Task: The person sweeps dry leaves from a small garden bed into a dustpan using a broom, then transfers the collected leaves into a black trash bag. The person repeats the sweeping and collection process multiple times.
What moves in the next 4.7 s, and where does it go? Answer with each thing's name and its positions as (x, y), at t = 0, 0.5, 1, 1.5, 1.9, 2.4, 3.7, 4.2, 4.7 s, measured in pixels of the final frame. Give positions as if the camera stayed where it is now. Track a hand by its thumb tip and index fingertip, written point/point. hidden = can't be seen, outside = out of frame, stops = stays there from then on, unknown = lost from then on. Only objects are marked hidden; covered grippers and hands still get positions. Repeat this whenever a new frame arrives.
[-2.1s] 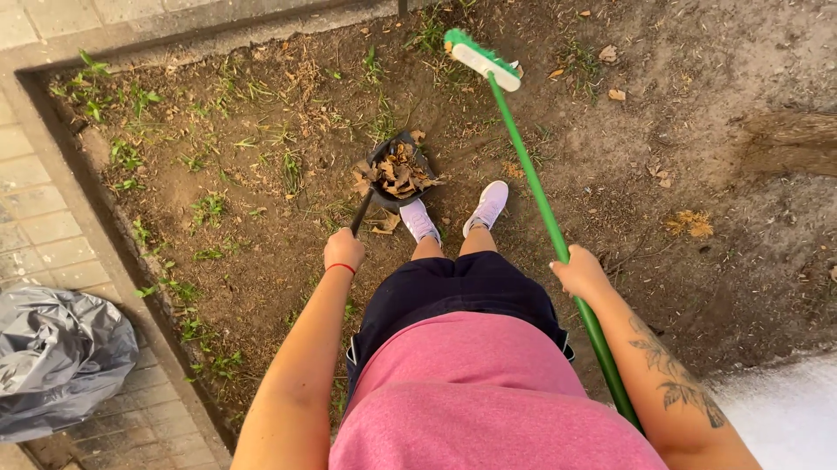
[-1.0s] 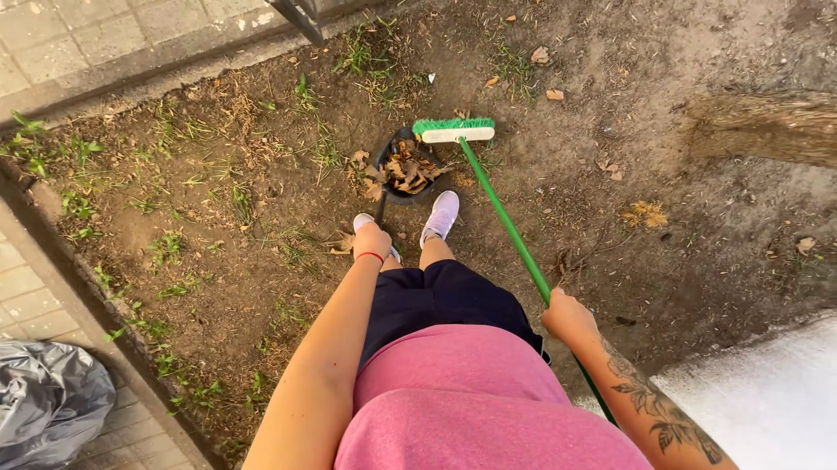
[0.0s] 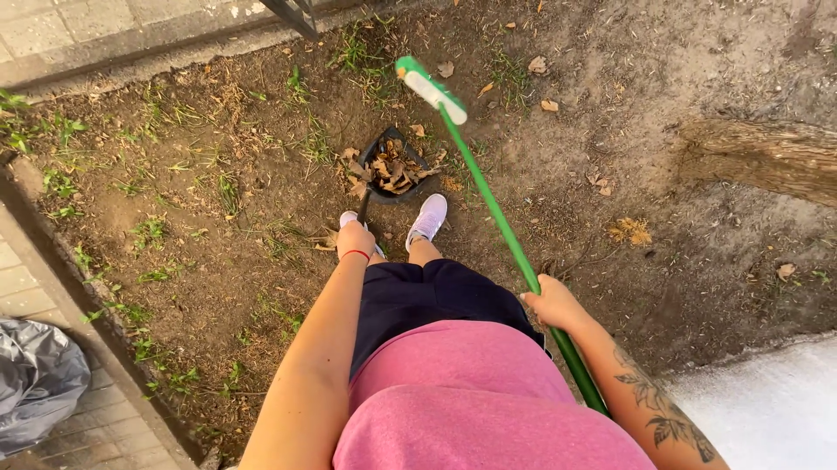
green broom: (494, 209) (511, 218) (520, 185) (490, 182) (526, 162) (513, 206) (480, 238) (480, 214) (465, 238)
left hand: (363, 235)/(362, 237) (361, 228)/(361, 228) (362, 230)/(361, 226) (361, 230)/(361, 226) (359, 236)/(360, 236) (359, 230)/(359, 233) (346, 218)/(346, 219) (346, 221)/(345, 225) (345, 229)/(344, 230)
right hand: (526, 295)/(532, 294) (537, 290)/(542, 289) (537, 251)/(544, 244) (522, 264)/(529, 253) (551, 200)/(549, 221) (557, 293)/(561, 291) (507, 318)/(511, 320) (505, 288)/(510, 287) (504, 322)/(510, 324)

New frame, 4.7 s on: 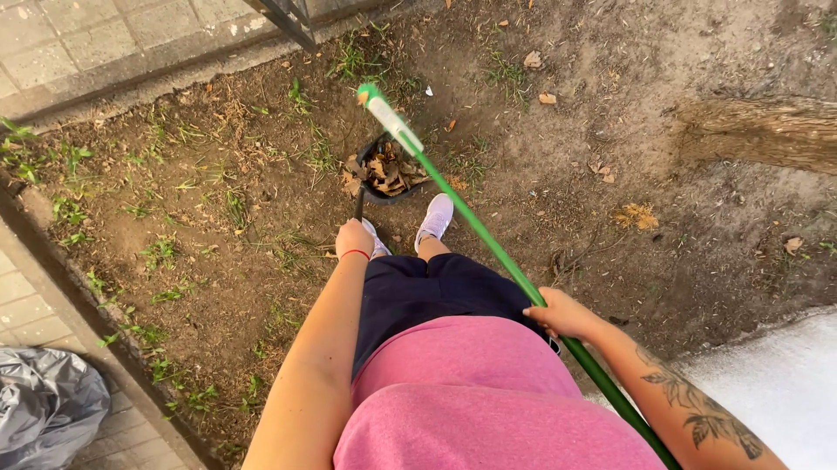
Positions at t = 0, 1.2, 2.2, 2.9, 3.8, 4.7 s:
green broom: (481, 231) (505, 227) (456, 277) (455, 294) (425, 262) (404, 265)
black long-handled dustpan: (386, 170) (395, 186) (358, 248) (355, 261) (342, 275) (338, 279)
pile of dry brown leaves: (391, 170) (400, 184) (361, 246) (358, 259) (344, 273) (339, 277)
left hand: (361, 231)/(359, 233) (357, 261)/(354, 258) (351, 313)/(354, 309) (348, 324)/(352, 322) (352, 335)/(353, 334) (350, 338)/(351, 336)
right hand: (527, 310)/(533, 312) (550, 305)/(555, 307) (525, 341)/(531, 341) (509, 360)/(513, 358) (461, 298)/(465, 287) (442, 297)/(447, 291)

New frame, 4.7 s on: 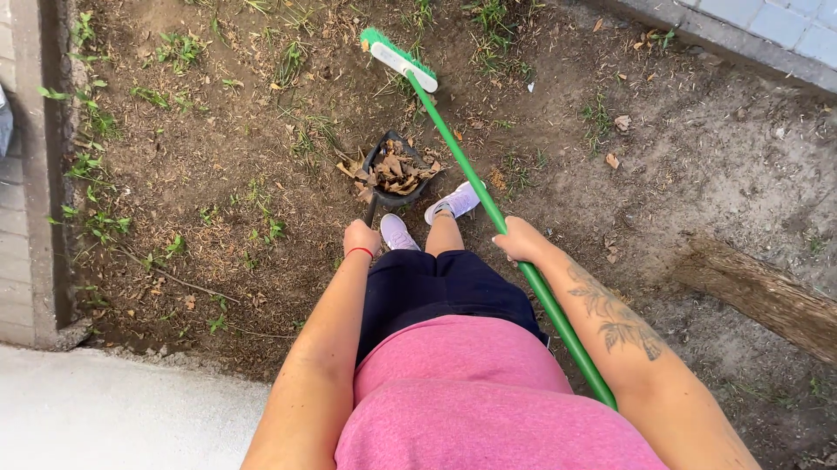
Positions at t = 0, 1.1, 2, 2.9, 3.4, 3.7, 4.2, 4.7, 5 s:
green broom: (480, 191) (471, 222) (454, 248) (462, 260) (473, 237) (465, 230) (399, 225) (448, 225) (474, 224)
black long-handled dustpan: (395, 171) (390, 174) (380, 185) (382, 191) (382, 191) (359, 203) (310, 256) (317, 250) (324, 230)
pile of dry brown leaves: (398, 170) (393, 172) (383, 184) (383, 190) (385, 190) (361, 202) (311, 254) (317, 248) (326, 228)
left hand: (370, 233)/(367, 234) (363, 232)/(360, 233) (361, 230)/(362, 232) (362, 243)/(364, 245) (353, 256)/(353, 258) (314, 288)/(314, 290) (297, 342)/(296, 347) (303, 333)/(300, 336) (298, 313)/(299, 315)
right hand: (498, 240)/(501, 239) (502, 295)/(506, 295) (484, 323)/(490, 323) (498, 344)/(503, 345) (515, 330)/(520, 332) (512, 307)/(522, 300) (443, 265)/(459, 257) (507, 282)/(520, 276) (524, 298)/(538, 291)

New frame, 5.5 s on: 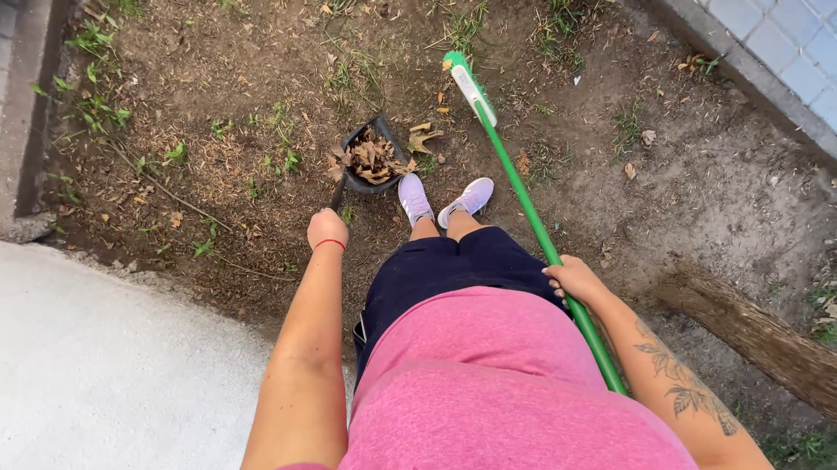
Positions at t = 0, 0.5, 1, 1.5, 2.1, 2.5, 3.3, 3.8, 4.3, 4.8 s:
green broom: (528, 206) (464, 216) (499, 210) (491, 206) (534, 217) (543, 234) (478, 257) (486, 250) (482, 235) (468, 260)
black long-handled dustpan: (371, 157) (376, 156) (390, 148) (403, 148) (422, 155) (424, 166) (399, 193) (395, 196) stops
pile of dry brown leaves: (371, 157) (377, 156) (392, 147) (407, 148) (425, 155) (426, 167) (402, 192) (399, 196) stops
left hand: (331, 220)/(327, 223) (341, 211)/(338, 216) (351, 214)/(348, 217) (367, 207)/(362, 209) (384, 212)/(375, 214) (394, 233)/(385, 234) (370, 240)/(365, 239) (362, 253)/(363, 254) (365, 257)/(364, 258) (370, 263)/(368, 263)
right hand: (545, 271)/(547, 273) (505, 283)/(507, 284) (528, 276)/(533, 277) (506, 262)/(508, 263) (552, 285)/(552, 286) (559, 295)/(561, 296) (504, 335)/(508, 336) (501, 302)/(502, 299) (507, 304)/(508, 303) (504, 334)/(507, 334)

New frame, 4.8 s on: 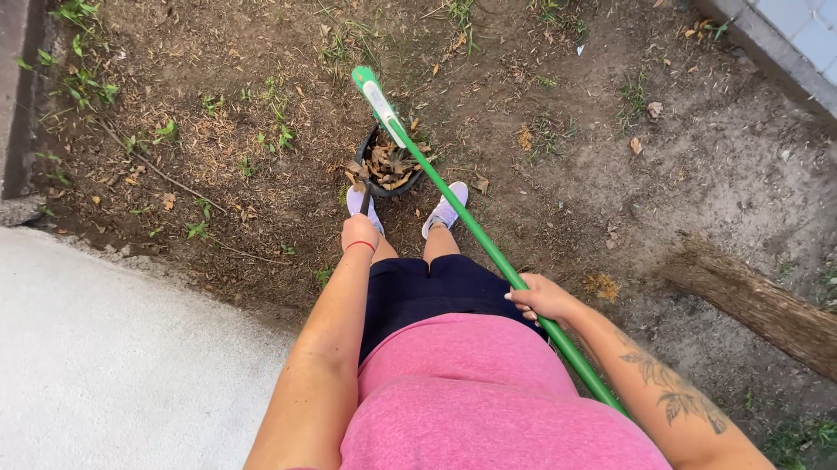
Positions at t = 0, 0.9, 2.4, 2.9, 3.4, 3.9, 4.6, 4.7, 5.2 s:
green broom: (468, 219) (482, 194) (476, 201) (507, 188) (528, 181) (511, 166) (480, 166) (480, 172) (439, 195)
black long-handled dustpan: (388, 162) (383, 162) (379, 163) (379, 159) (361, 151) (378, 163) (360, 155) (352, 153) (339, 153)
pile of dry brown leaves: (391, 162) (387, 161) (382, 162) (381, 158) (364, 150) (381, 163) (361, 154) (353, 153) (340, 154)
left hand: (365, 228)/(364, 229) (366, 233)/(361, 233) (367, 235)/(361, 237) (335, 239)/(330, 243) (328, 241)/(323, 245) (344, 243)/(338, 248) (328, 226)/(328, 233) (324, 225)/(324, 231) (311, 225)/(312, 230)
right hand: (508, 296)/(511, 296) (507, 265)/(509, 265) (504, 274)/(507, 274) (521, 257)/(526, 259) (537, 227)/(540, 233) (519, 201)/(527, 202) (507, 227)/(509, 228) (506, 233)/(507, 233) (476, 263)/(480, 262)

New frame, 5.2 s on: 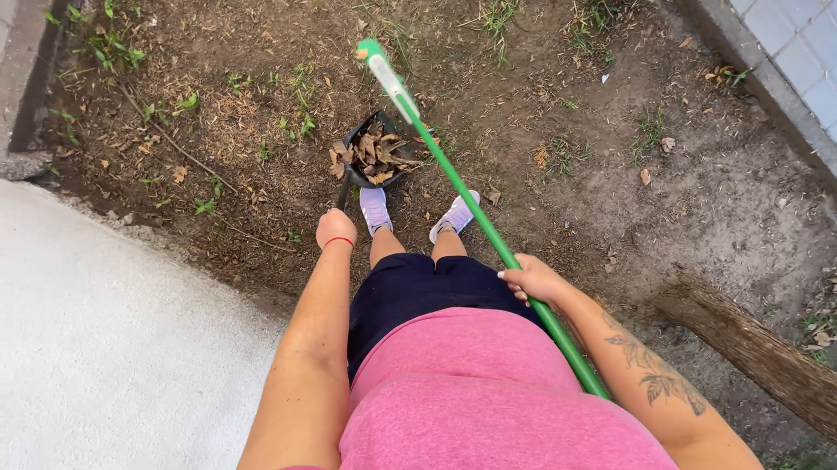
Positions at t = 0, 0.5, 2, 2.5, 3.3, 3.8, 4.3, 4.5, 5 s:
green broom: (472, 205) (460, 217) (424, 249) (443, 245) (425, 243) (435, 231) (423, 241) (439, 246) (416, 260)
black long-handled dustpan: (374, 151) (361, 152) (359, 156) (357, 163) stops
pile of dry brown leaves: (375, 153) (364, 154) (359, 156) (359, 163) (361, 163) (359, 162) (357, 161) (360, 162) (351, 164)
left hand: (339, 219)/(337, 223) (326, 216)/(326, 222) (318, 203)/(314, 206) (322, 212)/(321, 216) (322, 214)/(320, 218) (317, 215)/(315, 218) (317, 209)/(315, 213) (320, 211)/(319, 214) (306, 213)/(305, 216)
right hand: (501, 276)/(504, 275) (484, 286)/(487, 284) (445, 337)/(448, 338) (445, 310)/(448, 310) (438, 324)/(440, 324) (443, 306)/(446, 306) (443, 338)/(448, 339) (447, 331)/(452, 331) (434, 334)/(438, 334)

